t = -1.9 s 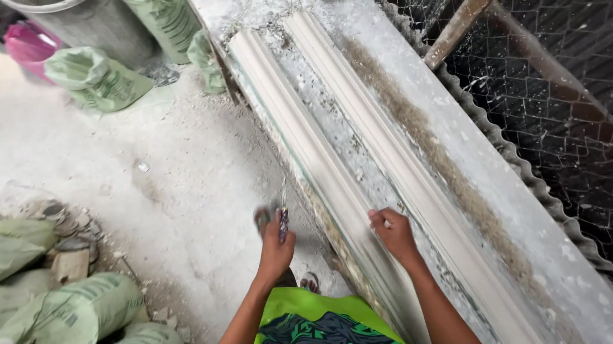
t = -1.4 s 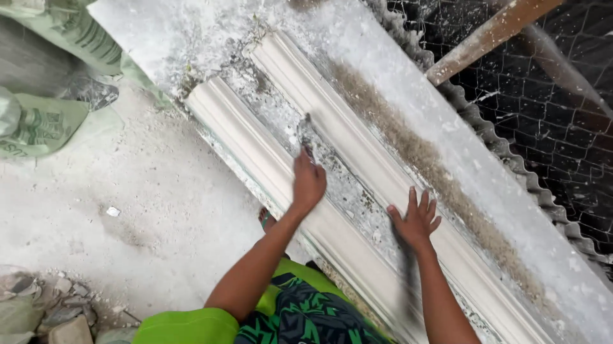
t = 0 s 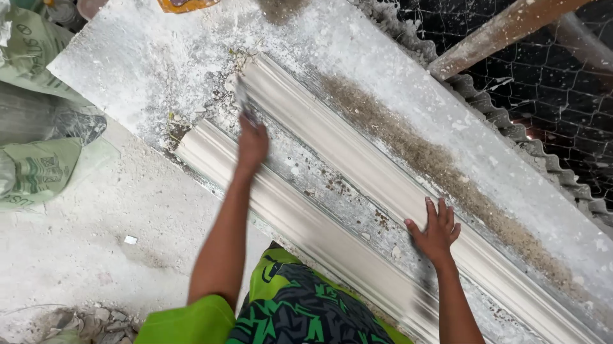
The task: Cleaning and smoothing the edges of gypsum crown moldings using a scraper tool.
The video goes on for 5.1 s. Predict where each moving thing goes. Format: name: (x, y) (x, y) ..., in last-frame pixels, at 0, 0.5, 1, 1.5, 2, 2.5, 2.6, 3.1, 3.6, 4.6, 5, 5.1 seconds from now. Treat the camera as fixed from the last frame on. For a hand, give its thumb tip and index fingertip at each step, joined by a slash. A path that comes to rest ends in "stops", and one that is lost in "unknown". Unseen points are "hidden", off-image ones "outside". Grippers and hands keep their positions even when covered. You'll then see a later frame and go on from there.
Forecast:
metal scraper with purple and yellow handle: (247, 110) (315, 186) (334, 191) (311, 172) (411, 250) (433, 272) (462, 297) (464, 282) outside outside outside outside
left hand: (268, 133)/(247, 121) (299, 191)/(295, 184) (324, 197)/(330, 182) (310, 182)/(309, 173) (395, 250)/(397, 243) (422, 274)/(421, 265) (444, 292)/(441, 287) (462, 293)/(454, 279) outside outside outside outside
right hand: (405, 224)/(428, 201) (408, 227)/(431, 206) (411, 233)/(435, 211) (450, 322)/(480, 316) (432, 336)/(468, 338) (432, 339)/outside (431, 341)/outside outside outside outside outside outside

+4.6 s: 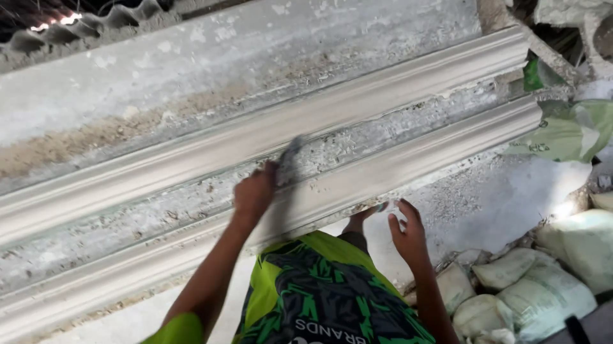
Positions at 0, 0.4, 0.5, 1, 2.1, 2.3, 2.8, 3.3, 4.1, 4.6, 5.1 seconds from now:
metal scraper with purple and yellow handle: (280, 161) (371, 133) (401, 126) (414, 111) (466, 87) (476, 82) (509, 74) (527, 70) (519, 72) (522, 73) (532, 23)
left hand: (279, 175)/(275, 168) (365, 147)/(358, 144) (393, 134)/(384, 131) (420, 114)/(408, 116) (470, 93)/(453, 95) (480, 89)/(465, 91) (504, 83)/(497, 74) (522, 81)/(513, 79) (527, 76)/(514, 79) (524, 81)/(515, 77) (528, 38)/(524, 27)
right hand: (395, 219)/(401, 205) (454, 163)/(455, 152) (469, 148)/(469, 136) (534, 86)/(544, 68) (546, 82)/(545, 71) (547, 83)/(547, 72) (547, 84)/(548, 73) (549, 84)/(551, 72) (548, 86)/(547, 74) stops

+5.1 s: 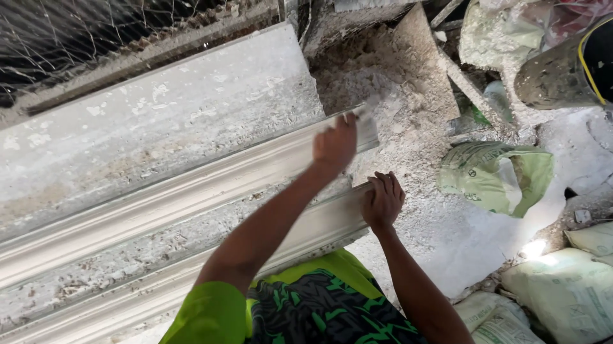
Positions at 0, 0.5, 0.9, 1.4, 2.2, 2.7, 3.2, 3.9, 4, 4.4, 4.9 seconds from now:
metal scraper with purple and yellow handle: (352, 118) (303, 98) (320, 105) (275, 127) (235, 258) outside outside outside outside outside outside
left hand: (348, 135)/(346, 121) (292, 109)/(304, 99) (311, 111)/(307, 109) (274, 135)/(269, 133) (241, 276)/(223, 256) outside outside outside outside outside outside
right hand: (371, 189)/(371, 177) (376, 191)/(375, 179) (379, 192)/(378, 181) (379, 194)/(376, 182) (373, 159)/(370, 147) (184, 251)/(176, 243) outside outside outside outside outside

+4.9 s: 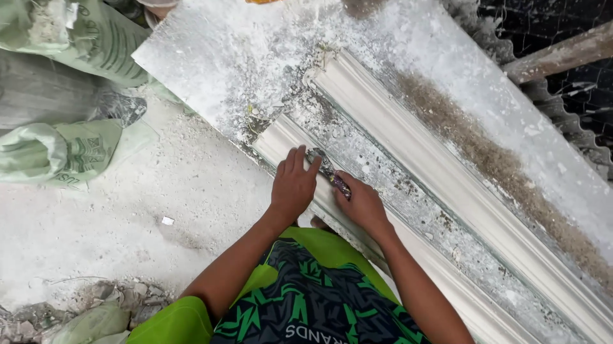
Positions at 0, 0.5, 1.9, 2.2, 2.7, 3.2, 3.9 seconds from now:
metal scraper with purple and yellow handle: (330, 175) (350, 179) (364, 180) (348, 196) (339, 161) (343, 162) (388, 203)
left hand: (314, 176)/(319, 155) (327, 177)/(329, 169) (343, 185)/(342, 164) (349, 195)/(356, 207) (325, 166)/(331, 152) (329, 151)/(349, 158) (377, 197)/(389, 198)
right hand: (337, 192)/(341, 172) (353, 193)/(352, 176) (355, 203)/(363, 188) (353, 213)/(347, 212) (420, 267)/(444, 266) (411, 267)/(446, 287) (408, 269)/(446, 289)

